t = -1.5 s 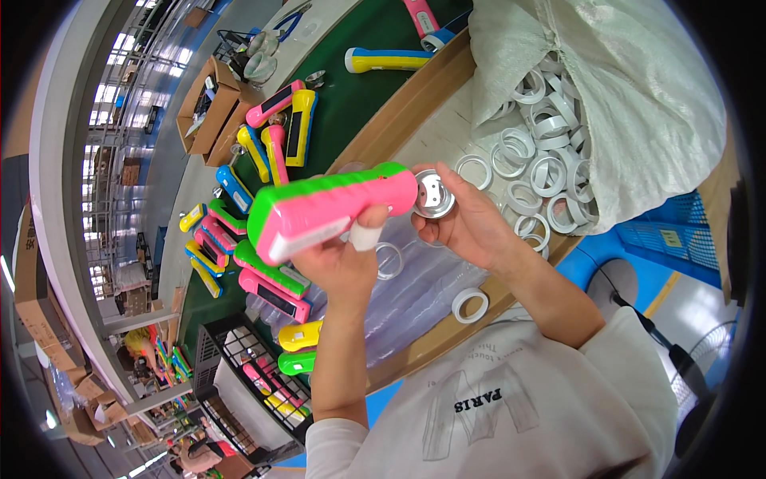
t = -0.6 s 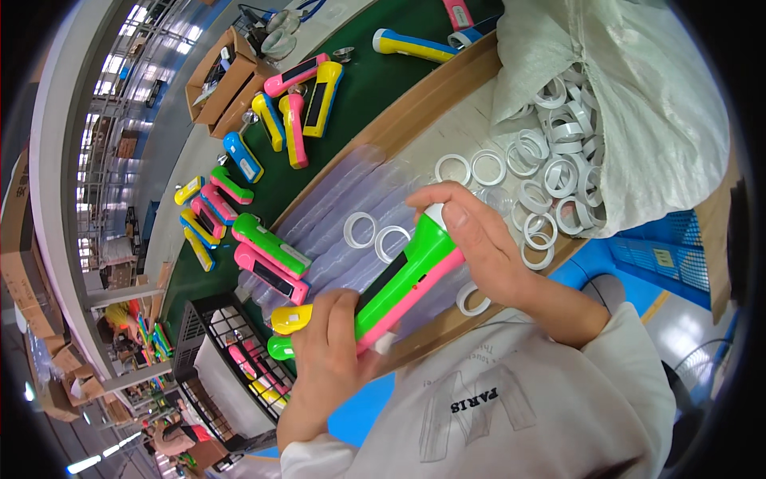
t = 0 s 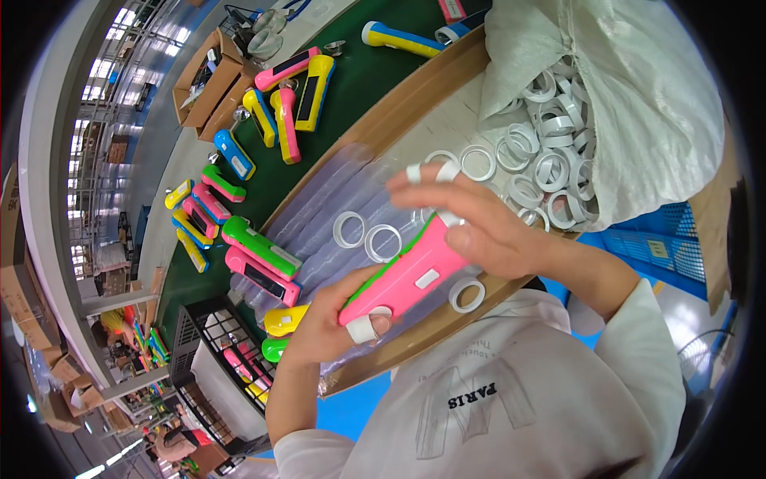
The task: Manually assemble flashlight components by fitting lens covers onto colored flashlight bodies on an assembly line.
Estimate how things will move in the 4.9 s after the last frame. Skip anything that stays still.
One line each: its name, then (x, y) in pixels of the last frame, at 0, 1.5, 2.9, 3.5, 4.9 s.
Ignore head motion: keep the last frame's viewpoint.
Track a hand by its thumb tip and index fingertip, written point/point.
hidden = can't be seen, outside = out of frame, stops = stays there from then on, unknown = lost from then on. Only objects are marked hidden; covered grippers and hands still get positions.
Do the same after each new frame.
green and pink flashlight: (401, 275) (449, 272) (313, 84) stops
pink and yellow flashlight: (287, 68) (287, 68) (287, 68) (287, 68) (313, 29)
blue and yellow flashlight: (314, 93) (314, 93) (341, 46) (280, 137) hidden
pink and yellow flashlight: (285, 125) (285, 125) (296, 70) (259, 153) hidden
blue and yellow flashlight: (235, 154) (235, 154) (235, 154) (238, 118) (247, 119)
green and pink flashlight: (224, 183) (224, 183) (224, 183) (229, 160) (238, 157)
white plastic ring: (451, 218) (439, 201) hidden (307, 49) (307, 49)
white plastic ring: hidden (482, 160) (476, 165) (457, 161) (429, 131)
left hand: (392, 315)/(382, 260) (420, 297)/(463, 276) (355, 63)/(335, 54) (282, 162)/(266, 153) (328, 62)/(316, 55)
right hand: (445, 212)/(402, 196) (446, 186)/(428, 178) (465, 189)/(475, 169) (457, 182)/(454, 150) (427, 167)/(428, 101)

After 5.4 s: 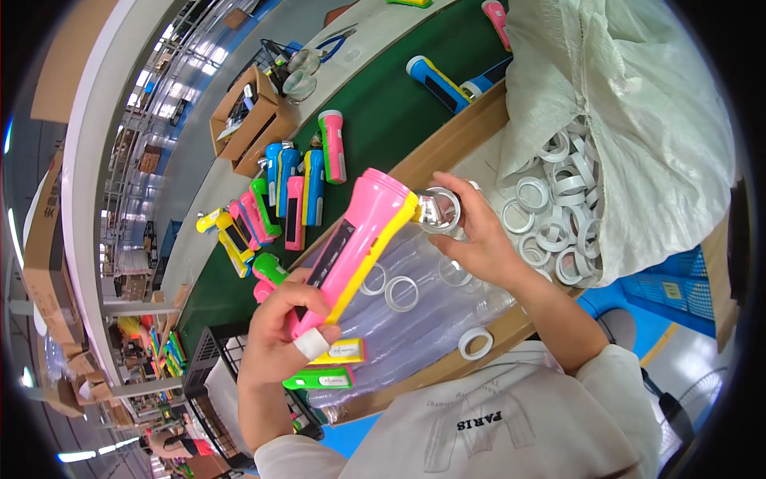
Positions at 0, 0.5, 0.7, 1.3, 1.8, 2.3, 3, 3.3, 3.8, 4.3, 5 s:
pink and yellow flashlight: (356, 251) (345, 316) (369, 344) (417, 317) (427, 316) (392, 434) (425, 325) (438, 339) (430, 308) (414, 215) (410, 121)
white plastic ring: (439, 210) (431, 251) (445, 285) (461, 278) (461, 263) (439, 438) (433, 270) (439, 303) (435, 272) (419, 155) (398, 98)
white plastic ring: hidden hidden hidden hidden hidden hidden hidden hidden hidden (455, 267) (452, 244)
left hand: (338, 337)/(322, 311) (331, 366)/(348, 340) (354, 366)/(366, 322) (385, 339)/(410, 312) (404, 337)/(408, 291) (394, 437)/(413, 373) (426, 347)/(431, 309) (475, 372)/(456, 329) (444, 332)/(428, 306) (425, 239)/(422, 229) (400, 229)/(402, 222)
right hand: (435, 240)/(436, 176) (442, 277)/(432, 229) (443, 309)/(419, 254) (448, 238)/(427, 250) (457, 215)/(421, 239) (466, 414)/(431, 370) (458, 239)/(425, 229) (469, 283)/(458, 262) (441, 251)/(446, 240) (463, 215)/(464, 198) (447, 264)/(448, 224)

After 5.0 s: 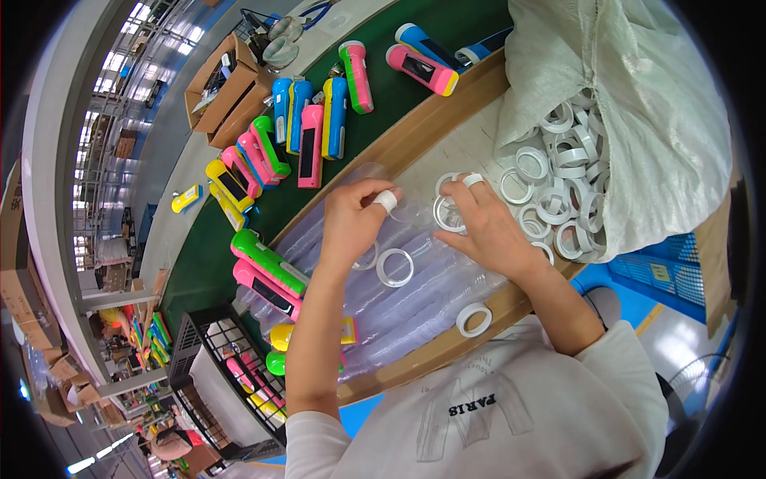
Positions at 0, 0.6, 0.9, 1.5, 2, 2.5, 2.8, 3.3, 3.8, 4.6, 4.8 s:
blue and yellow flashlight: (334, 119) (334, 119) (349, 106) (354, 238) (374, 274) (395, 345) (421, 408) (444, 310) (443, 297) (413, 60) (413, 60)
pink and yellow flashlight: (310, 146) (310, 146) (310, 146) (310, 146) (310, 146) (310, 146) (310, 146) (310, 146) (310, 146) (310, 146) (360, 105)
blue and yellow flashlight: (298, 113) (298, 113) (298, 113) (298, 113) (298, 113) (298, 113) (298, 113) (298, 113) (298, 113) (331, 61) (341, 61)
blue and yellow flashlight: (281, 109) (281, 109) (281, 109) (281, 109) (281, 109) (281, 109) (281, 109) (281, 109) (281, 109) (281, 109) (315, 54)
white plastic ring: (452, 213) (453, 192) (459, 189) (457, 194) (450, 207) (459, 274) (454, 258) (448, 234) (443, 215) (422, 21) (422, 21)
white plastic ring: hidden hidden hidden hidden hidden (460, 201) (460, 201) (460, 201) (451, 195) (443, 189) (453, 191)
left hand: (393, 197)/(394, 189) (377, 105)/(362, 74) (349, 153)/(325, 122) (314, 295)/(302, 249) (333, 317)/(328, 285) (354, 351)/(336, 308) (396, 401)/(401, 344) (418, 319)/(399, 270) (396, 304)/(433, 285) (345, 80)/(331, 72) (379, 98)/(350, 92)
right hand: (444, 235)/(447, 191) (442, 224)/(446, 158) (443, 219)/(451, 153) (444, 222)/(448, 152) (437, 237)/(442, 171) (445, 302)/(422, 231) (490, 423)/(450, 385) (456, 206)/(434, 230) (461, 183)/(420, 184) (444, 213)/(451, 196) (452, 214)/(460, 197)

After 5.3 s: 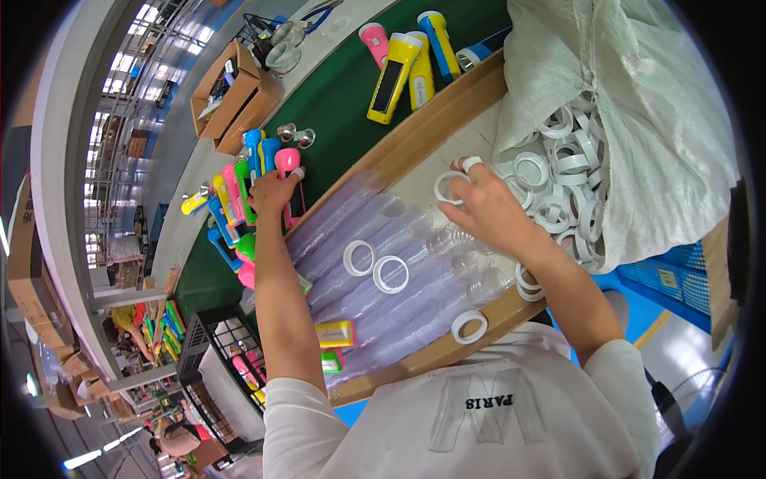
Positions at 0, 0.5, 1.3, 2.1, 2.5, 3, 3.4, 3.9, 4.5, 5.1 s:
pink and yellow flashlight: (291, 186) (281, 200) (281, 200) (350, 210) (388, 245) (406, 265) (406, 304) (417, 310) (405, 339) (420, 314)
blue and yellow flashlight: (270, 158) (280, 194) stops
blue and yellow flashlight: (253, 152) (262, 168) stops
green and pink flashlight: (244, 189) (251, 206) stops
pink and blue flashlight: (233, 192) (235, 210) stops
pink and yellow flashlight: (224, 199) (224, 216) stops
blue and yellow flashlight: (223, 222) (217, 270) stops
blue and yellow flashlight: (223, 248) (222, 302) stops
white plastic ring: (452, 188) (446, 186) (437, 198) (442, 191) (443, 195) (445, 201) (453, 275) hidden hidden (435, 265)
left hand: (303, 171)/(280, 176) (407, 235)/(417, 225) (350, 165)/(341, 157) (344, 243)/(321, 209) (348, 276)/(357, 240) (377, 296)/(372, 255) (397, 331)/(386, 283) (388, 314)/(396, 291) (406, 352)/(402, 307) (392, 306)/(430, 300)
right hand: (447, 209)/(458, 195) (461, 155)/(457, 182) (452, 163)/(437, 195) (455, 159)/(436, 188) (452, 164)/(421, 184) (443, 173)/(421, 181) (472, 284)/(420, 226) (448, 252)/(416, 235) (441, 298)/(414, 287) (455, 223)/(416, 221)

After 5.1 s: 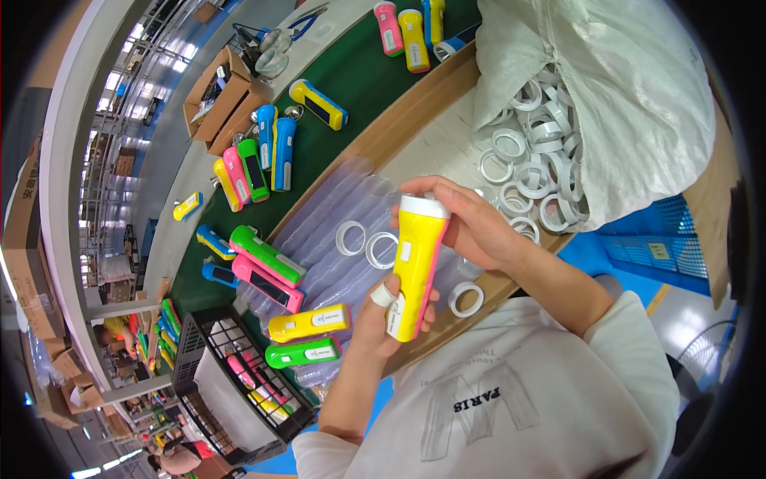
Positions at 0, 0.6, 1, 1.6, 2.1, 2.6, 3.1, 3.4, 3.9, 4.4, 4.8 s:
pink and yellow flashlight: (415, 268) (434, 296) (433, 276) (381, 189) (424, 55) stops
blue and yellow flashlight: (283, 153) (283, 153) (283, 153) (283, 153) (283, 153) (283, 153) (304, 121) (292, 124) (324, 251) (328, 264) (350, 306)
white plastic ring: (425, 207) (417, 237) (430, 240) (371, 124) (376, 60) stops
white plastic ring: hidden (492, 169) (492, 169) (484, 152) (469, 157) (397, 179) (400, 183) (407, 171) (395, 187) (394, 201) (419, 266)
left hand: (387, 276)/(423, 272) (455, 338)/(457, 299) (448, 303)/(430, 269) (388, 194)/(393, 199) (386, 219)/(394, 204) (383, 180)/(384, 176) (320, 148)/(293, 140) (287, 150)/(290, 150) (322, 317)/(301, 275) (306, 315)/(290, 278) (343, 346)/(333, 304)
right hand: (440, 183)/(404, 190) (432, 224)/(421, 220) (433, 249)/(446, 235) (454, 188)/(466, 166) (472, 179)/(472, 162) (410, 202)/(396, 151) (411, 207)/(395, 160) (419, 198)/(399, 153) (405, 213)/(388, 152) (407, 229)/(389, 185) (425, 304)/(378, 241)

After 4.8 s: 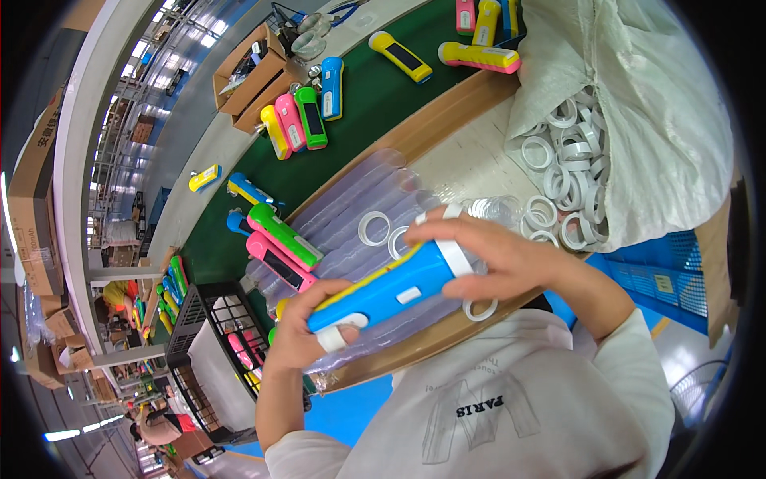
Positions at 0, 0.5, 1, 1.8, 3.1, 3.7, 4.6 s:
blue and yellow flashlight: (389, 291) (416, 255) (440, 251) (431, 306) (447, 248) (466, 309) (408, 138)
white plastic ring: (455, 260) (455, 223) (484, 230) hidden (472, 198) (468, 244) (419, 86)
left hand: (359, 333)/(352, 289) (373, 295)/(379, 256) (395, 278)/(422, 250) (408, 348)/(420, 299) (433, 287)/(428, 260) (473, 377)/(496, 326) (417, 175)/(402, 161)
right hand: (449, 300)/(413, 231) (439, 196)/(414, 199) (442, 192)/(432, 223) (488, 329)/(445, 299) (475, 156)/(442, 182) (488, 242)/(473, 228) (506, 177)/(517, 154)

